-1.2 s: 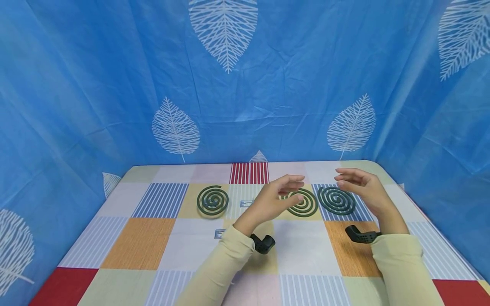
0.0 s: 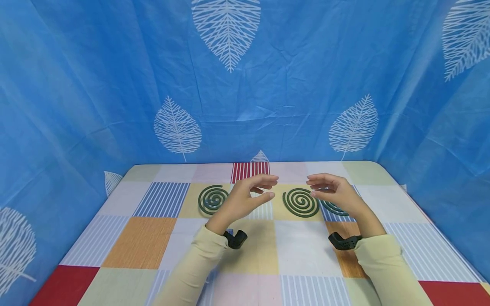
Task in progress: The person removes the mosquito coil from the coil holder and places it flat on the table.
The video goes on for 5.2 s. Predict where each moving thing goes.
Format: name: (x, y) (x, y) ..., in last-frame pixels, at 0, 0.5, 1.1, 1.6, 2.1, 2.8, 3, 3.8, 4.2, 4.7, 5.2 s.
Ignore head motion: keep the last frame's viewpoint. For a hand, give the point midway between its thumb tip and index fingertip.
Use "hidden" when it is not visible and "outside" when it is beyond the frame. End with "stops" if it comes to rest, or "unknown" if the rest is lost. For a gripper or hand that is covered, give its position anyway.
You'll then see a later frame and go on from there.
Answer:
left hand: (278, 187) (264, 186) (247, 182) (224, 181) (212, 180) (200, 186) (197, 188) (201, 197) stops
right hand: (312, 186) (302, 191) (290, 193) (277, 199) (263, 199) (247, 201) (244, 201) (232, 201) (230, 200) stops

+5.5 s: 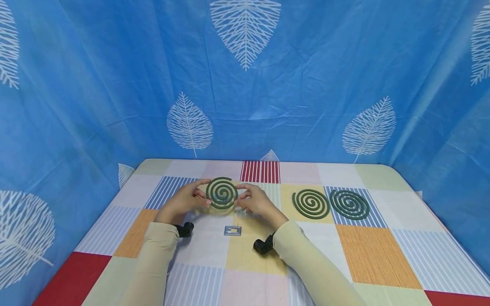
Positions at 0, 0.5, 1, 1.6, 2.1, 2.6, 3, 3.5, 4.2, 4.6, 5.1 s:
green spiral mosquito coil: (222, 192) (223, 190) (228, 189) (240, 191) (251, 197) (260, 199) (268, 203) (279, 211) (294, 217) (301, 220) (308, 227)
left hand: (211, 192) (212, 190) (216, 188) (228, 190) (241, 195) (251, 198) (259, 203) (271, 209) (283, 214) (290, 217) (296, 222)
right hand: (236, 195) (238, 191) (244, 189) (256, 191) (268, 196) (277, 197) (285, 201) (295, 209) (311, 213) (316, 215) (321, 221)

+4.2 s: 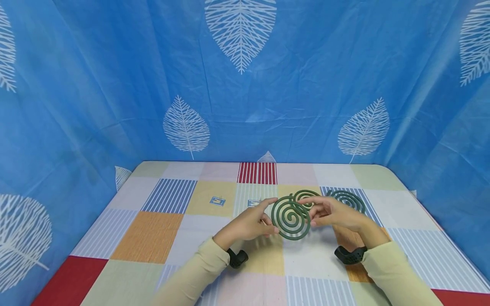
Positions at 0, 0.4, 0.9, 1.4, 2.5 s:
green spiral mosquito coil: (291, 218) (298, 220) (305, 227) (308, 232) (314, 239)
left hand: (280, 215) (287, 217) (293, 223) (295, 229) (297, 242)
right hand: (307, 213) (313, 215) (318, 221) (321, 225) (328, 228)

